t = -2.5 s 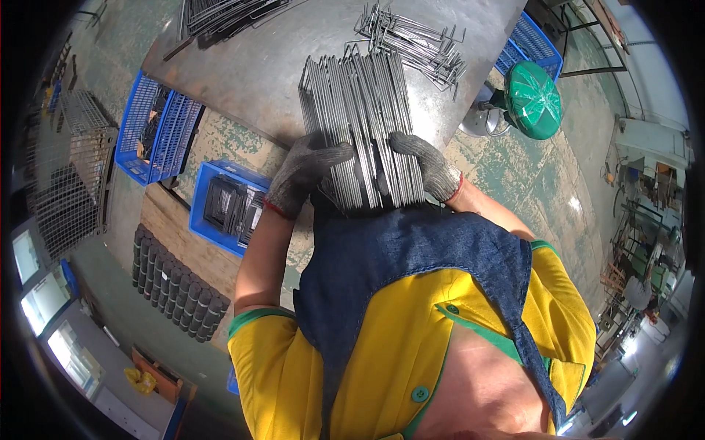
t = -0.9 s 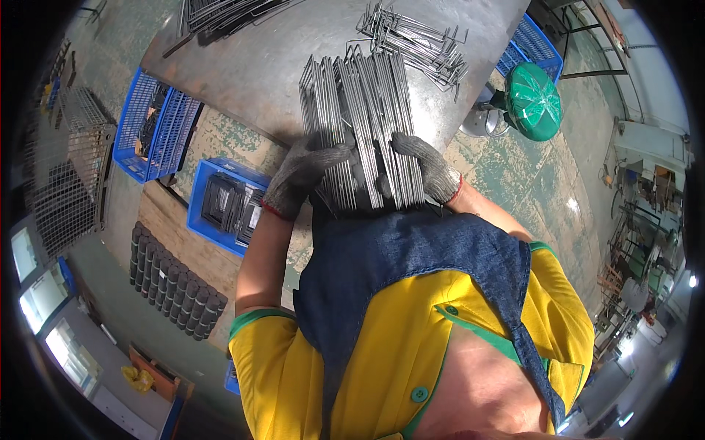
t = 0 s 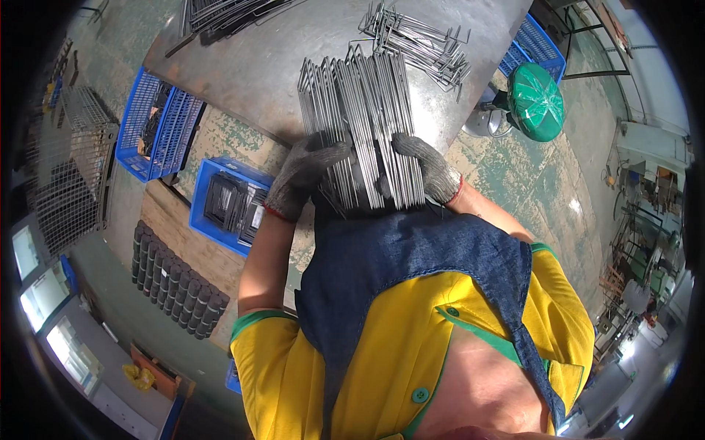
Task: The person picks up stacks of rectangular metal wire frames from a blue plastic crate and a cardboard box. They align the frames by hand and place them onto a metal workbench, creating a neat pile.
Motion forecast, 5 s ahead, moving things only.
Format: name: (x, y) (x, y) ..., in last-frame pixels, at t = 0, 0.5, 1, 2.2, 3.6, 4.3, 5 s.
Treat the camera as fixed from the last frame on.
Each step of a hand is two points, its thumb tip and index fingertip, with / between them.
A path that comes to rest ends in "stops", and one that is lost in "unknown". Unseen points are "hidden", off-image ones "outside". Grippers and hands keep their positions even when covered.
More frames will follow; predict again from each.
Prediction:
left hand: (339, 150)/(347, 139) (351, 147)/(349, 145) (344, 152)/(348, 142) (338, 170)/(346, 149) (344, 153)/(347, 145) (338, 159)/(348, 147) (332, 170)/(339, 152)

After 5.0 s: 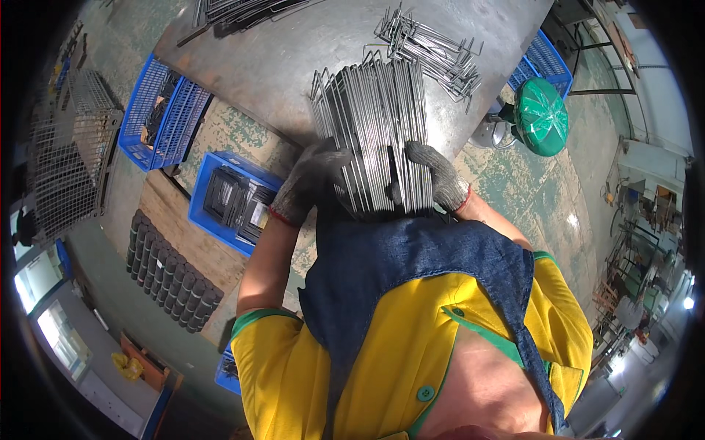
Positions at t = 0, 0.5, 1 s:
left hand: (341, 173)/(348, 155) (360, 152)/(358, 132) (381, 110)/(412, 104)
right hand: (413, 146)/(394, 145) (407, 146)/(391, 147) (399, 159)/(388, 152)

